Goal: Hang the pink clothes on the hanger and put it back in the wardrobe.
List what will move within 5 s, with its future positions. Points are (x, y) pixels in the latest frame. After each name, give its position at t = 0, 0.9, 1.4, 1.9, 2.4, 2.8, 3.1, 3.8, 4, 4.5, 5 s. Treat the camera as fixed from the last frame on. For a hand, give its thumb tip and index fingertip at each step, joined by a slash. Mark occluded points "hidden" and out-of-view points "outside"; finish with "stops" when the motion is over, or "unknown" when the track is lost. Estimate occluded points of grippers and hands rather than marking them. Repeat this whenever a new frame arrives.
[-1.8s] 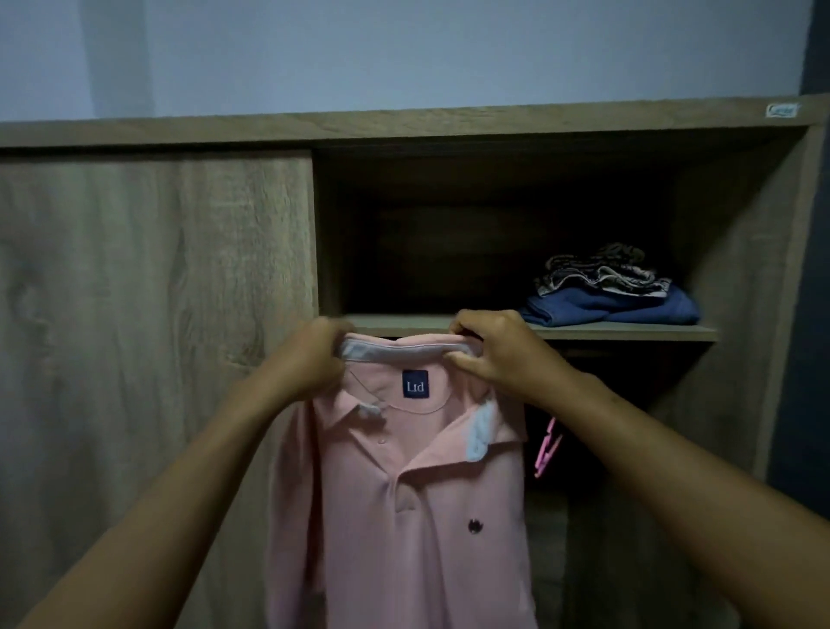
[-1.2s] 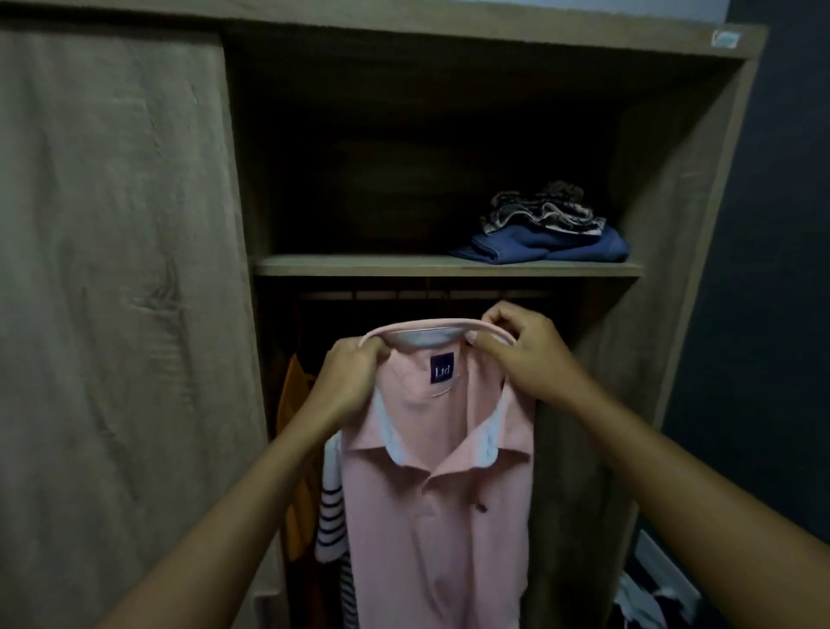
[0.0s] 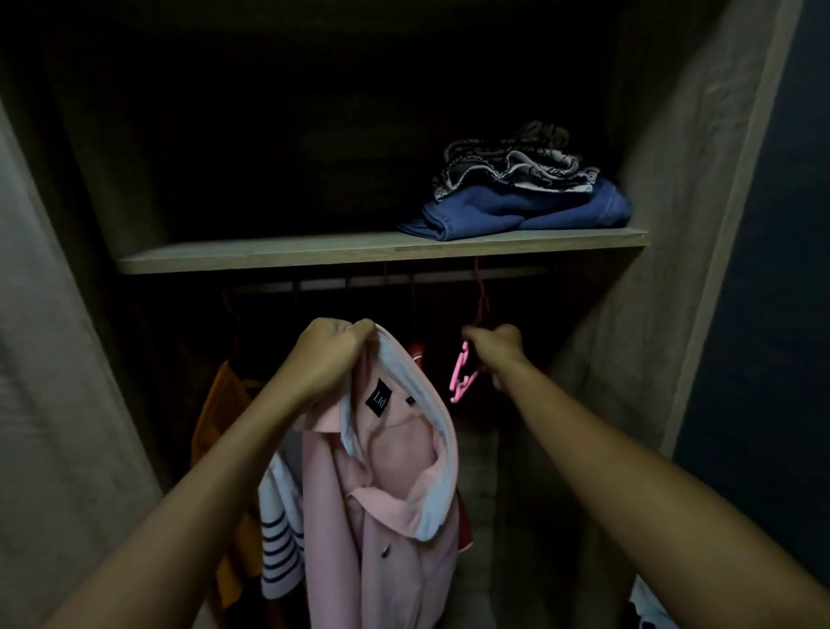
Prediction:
pink polo shirt: (379, 499) (375, 597) (374, 597) (349, 569) (368, 533) (452, 543) (446, 556) outside outside (418, 598) (524, 625)
pink plastic hanger: (467, 359) (526, 473) (515, 507) (647, 356) (470, 297) (537, 382) (506, 368) (378, 459) (398, 414) (391, 412) (436, 416)
left hand: (372, 323)/(355, 350) (374, 372)/(375, 394) (363, 356)/(395, 363) (393, 323)/(374, 350) (270, 182)/(311, 149) (256, 252)/(252, 230) (295, 274)/(279, 263) (313, 325)/(306, 330) (348, 379)/(333, 389) (326, 398)/(293, 424) (369, 387)/(358, 416)
right hand: (463, 334)/(468, 335) (515, 541)/(542, 564) (556, 535)/(545, 510) (679, 358)/(578, 439) (480, 308)/(480, 353) (518, 415)/(583, 436) (501, 314)/(496, 301) (387, 288)/(416, 319) (396, 234)/(416, 263) (508, 380)/(500, 357) (621, 406)/(633, 439)

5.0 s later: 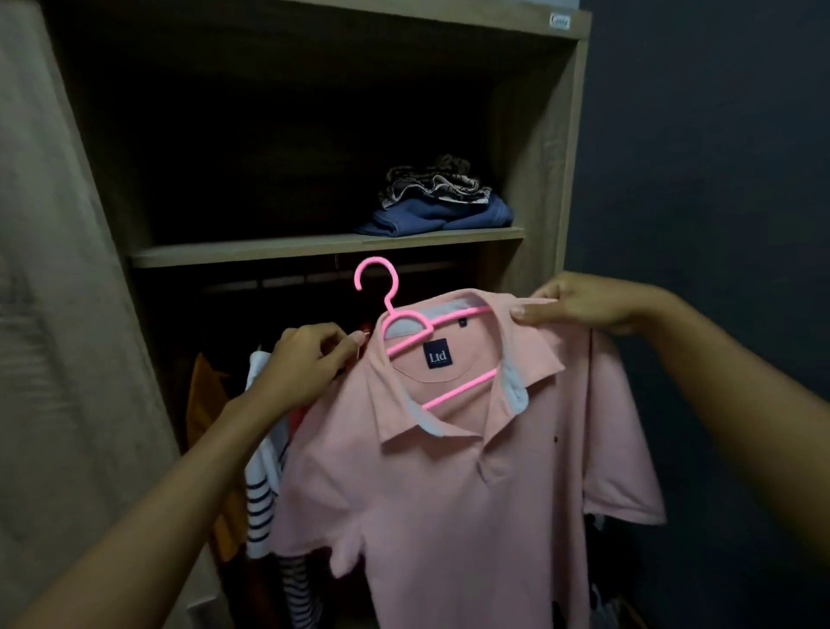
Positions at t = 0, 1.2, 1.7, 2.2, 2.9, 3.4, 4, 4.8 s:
pink polo shirt: (473, 480) (433, 387) (458, 424) (440, 443) (440, 443) (440, 443) (440, 443) hidden
pink plastic hanger: (411, 340) (434, 274) (439, 294) (433, 300) hidden hidden hidden hidden
wooden sliding wardrobe door: (71, 363) (71, 363) (71, 363) (71, 363) (12, 469) (42, 467) (249, 417) (402, 384)
left hand: (359, 334)/(351, 357) (383, 344)/(369, 362) (387, 345)/(372, 363) (320, 361)/(299, 354) (131, 479)/(77, 450) (156, 472)/(109, 446) (302, 437)/(266, 407) (444, 410)/(424, 379)
right hand: (514, 314)/(522, 338) (457, 304)/(455, 317) (455, 345)/(465, 344) (372, 397)/(383, 395) (199, 624)/outside (219, 617)/outside (386, 562)/(384, 585) (510, 512)/(511, 531)

